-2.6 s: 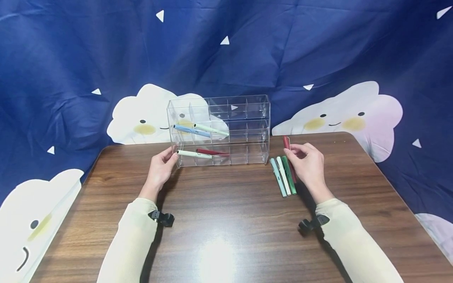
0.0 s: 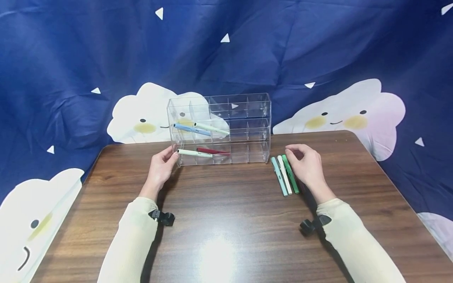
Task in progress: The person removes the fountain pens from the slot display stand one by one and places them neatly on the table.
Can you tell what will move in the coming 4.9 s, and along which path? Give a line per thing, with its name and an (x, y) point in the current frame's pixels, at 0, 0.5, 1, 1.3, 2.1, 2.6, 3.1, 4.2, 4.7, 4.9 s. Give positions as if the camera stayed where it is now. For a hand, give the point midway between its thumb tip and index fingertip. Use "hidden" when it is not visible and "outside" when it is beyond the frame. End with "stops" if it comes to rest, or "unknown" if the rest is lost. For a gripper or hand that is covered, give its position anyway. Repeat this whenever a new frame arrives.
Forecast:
dark red fountain pen with silver clip: (213, 152) (213, 152) (213, 152) (213, 152) (213, 152) (213, 152) (212, 152) (215, 149) (221, 144) (223, 143)
right hand: (292, 148) (276, 147) (257, 148) (246, 147) (231, 148) (222, 149) (212, 150) (215, 148) (222, 140) (225, 139)

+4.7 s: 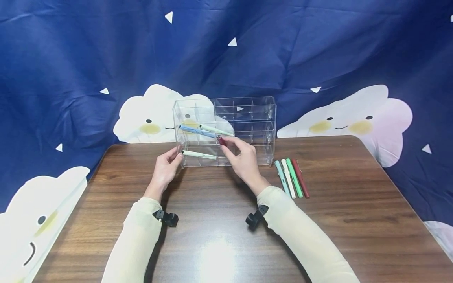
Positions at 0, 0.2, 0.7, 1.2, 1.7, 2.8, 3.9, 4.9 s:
dark red fountain pen with silver clip: (225, 146) (227, 145) (236, 144) (251, 147) (268, 151) (293, 163) (307, 176) (306, 178)
right hand: (227, 142) (230, 141) (241, 140) (256, 141) (273, 144) (297, 152) (311, 163) (311, 166)

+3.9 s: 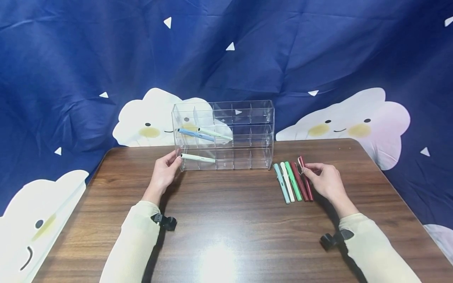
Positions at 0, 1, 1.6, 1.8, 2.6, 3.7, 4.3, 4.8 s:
right hand: (309, 166) (310, 168) (307, 157) (303, 152) (271, 142) (235, 134) (219, 132) (213, 131)

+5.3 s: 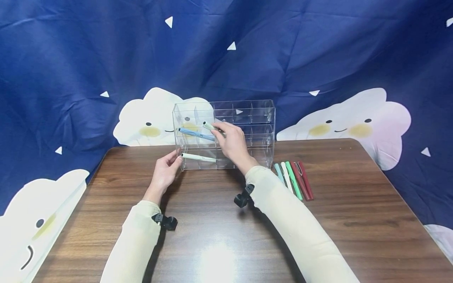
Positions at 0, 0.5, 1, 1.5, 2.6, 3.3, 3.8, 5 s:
pale green fountain pen: (215, 131) (222, 122) (235, 119) (246, 123) (268, 144) (282, 157) (291, 162) (313, 180)
right hand: (216, 127) (225, 118) (240, 114) (251, 114) (273, 134) (287, 145) (297, 149) (316, 167)

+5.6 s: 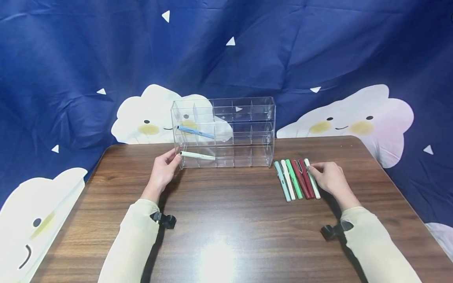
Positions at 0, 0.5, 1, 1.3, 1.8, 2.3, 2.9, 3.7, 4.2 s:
right hand: (316, 165) (319, 158) (315, 149) (305, 146) (281, 145) (261, 146) (236, 149) (210, 152) (201, 152)

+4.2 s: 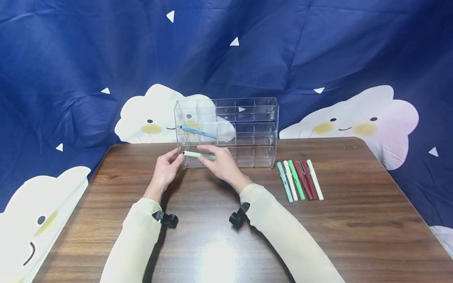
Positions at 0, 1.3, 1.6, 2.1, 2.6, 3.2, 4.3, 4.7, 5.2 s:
pale green fountain pen: (200, 156) (199, 155) (202, 152) (209, 146) (216, 141) (231, 141) (260, 149) (271, 153) (284, 154)
right hand: (203, 152) (202, 152) (204, 149) (213, 143) (221, 142) (234, 140) (265, 143) (275, 145) (290, 146)

